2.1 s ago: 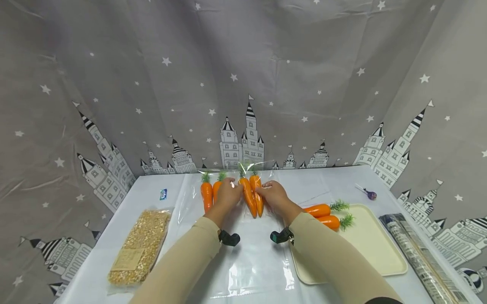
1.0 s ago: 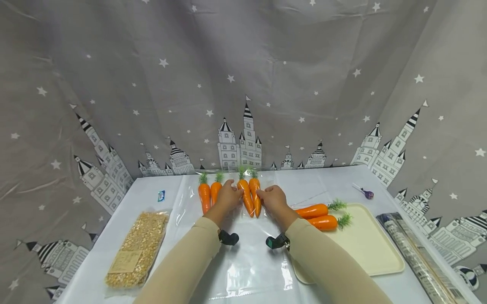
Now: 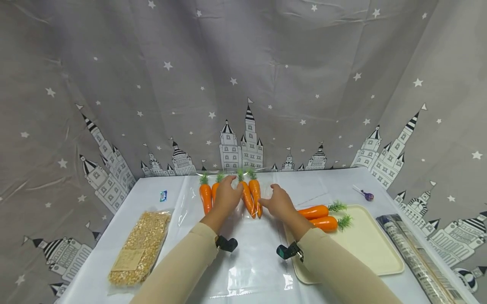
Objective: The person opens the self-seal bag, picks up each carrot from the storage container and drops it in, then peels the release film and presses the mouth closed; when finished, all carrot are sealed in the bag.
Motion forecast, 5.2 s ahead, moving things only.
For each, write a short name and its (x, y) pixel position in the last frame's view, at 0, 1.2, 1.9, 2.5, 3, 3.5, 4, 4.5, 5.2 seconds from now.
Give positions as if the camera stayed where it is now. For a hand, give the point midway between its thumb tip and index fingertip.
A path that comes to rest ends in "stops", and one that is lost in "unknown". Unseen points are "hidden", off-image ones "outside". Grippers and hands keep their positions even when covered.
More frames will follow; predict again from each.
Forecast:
clear self-seal bag: (246, 263) (246, 263) (238, 265) (237, 261) (236, 261) (235, 259) (234, 258) stops
left hand: (231, 179) (255, 255) (249, 260) (252, 254) (255, 262) (252, 261) stops
right hand: (256, 193) (263, 247) (260, 261) (261, 259) (261, 260) (261, 260) (261, 259) (274, 240) (312, 226)

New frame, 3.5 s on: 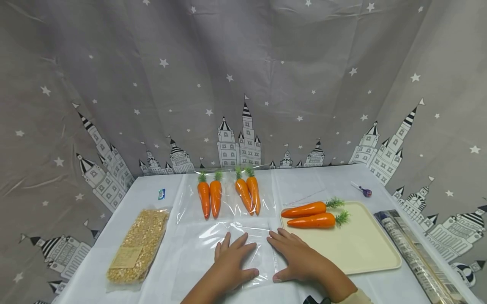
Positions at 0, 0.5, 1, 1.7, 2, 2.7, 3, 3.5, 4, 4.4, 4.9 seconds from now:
orange carrot with green top: (315, 221) (315, 221) (315, 221) (315, 221) (312, 222) (312, 222) (312, 222) (311, 221) (300, 234) (293, 243) (281, 252)
right hand: (259, 257) (259, 256) (272, 236) (309, 222) (315, 221) (317, 220) (317, 219) (316, 221) (306, 231) (299, 238) (287, 246)

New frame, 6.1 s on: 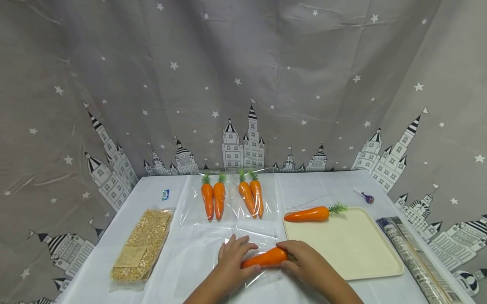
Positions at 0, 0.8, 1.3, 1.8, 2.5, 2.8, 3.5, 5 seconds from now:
orange carrot with green top: (268, 258) (259, 261) (257, 265) (255, 268) (254, 272) stops
right hand: (268, 253) (260, 260) (258, 265) (259, 261) (259, 260) (264, 253) (296, 228) (307, 215)

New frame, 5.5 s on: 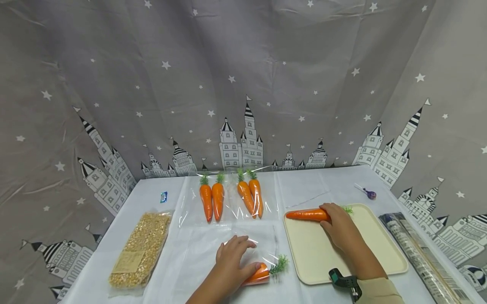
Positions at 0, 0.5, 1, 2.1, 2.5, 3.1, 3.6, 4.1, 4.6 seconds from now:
orange carrot with green top: (311, 215) (312, 211) (312, 209) (314, 203) (311, 206) (305, 220) (298, 239) (277, 247) (263, 253)
right hand: (311, 213) (312, 210) (313, 208) (315, 206) (313, 207) (305, 220) (297, 238) (276, 245) (263, 252)

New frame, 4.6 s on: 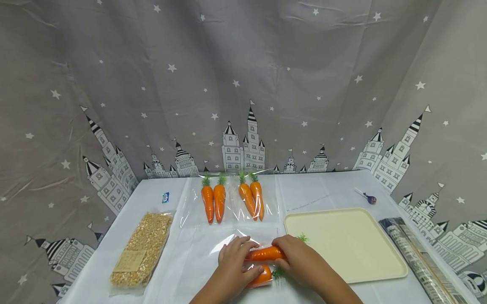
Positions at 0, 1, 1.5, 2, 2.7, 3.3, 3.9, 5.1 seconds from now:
thin release film strip: hidden hidden hidden (282, 256) (288, 249) (305, 235) (315, 205) (312, 207)
right hand: (264, 253) (257, 252) (273, 242) (274, 253) (283, 248) (308, 223) (325, 203) (288, 286)

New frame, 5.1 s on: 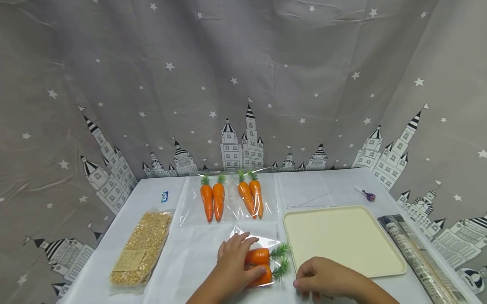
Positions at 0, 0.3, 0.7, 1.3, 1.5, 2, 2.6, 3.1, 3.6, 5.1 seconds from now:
clear self-seal bag: (232, 258) (233, 258) (233, 259) (233, 260) (233, 260) (237, 262) (248, 263) (257, 257) (259, 246) (261, 238)
orange carrot with green top: (257, 278) (257, 278) (257, 278) (257, 278) (253, 276) (252, 273) (257, 273) (268, 260) (270, 261) (269, 252)
orange carrot with green top: (255, 257) (255, 257) (255, 257) (255, 257) (255, 256) (253, 253) (249, 253) (255, 245) (255, 257) (254, 250)
left hand: (253, 253) (254, 247) (249, 232) (252, 231) (252, 235) (247, 235) (232, 222) (225, 218) (218, 214) (227, 199)
right hand: (287, 284) (274, 298) (269, 290) (269, 288) (269, 290) (273, 286) (281, 248) (286, 222) (286, 203) (287, 199)

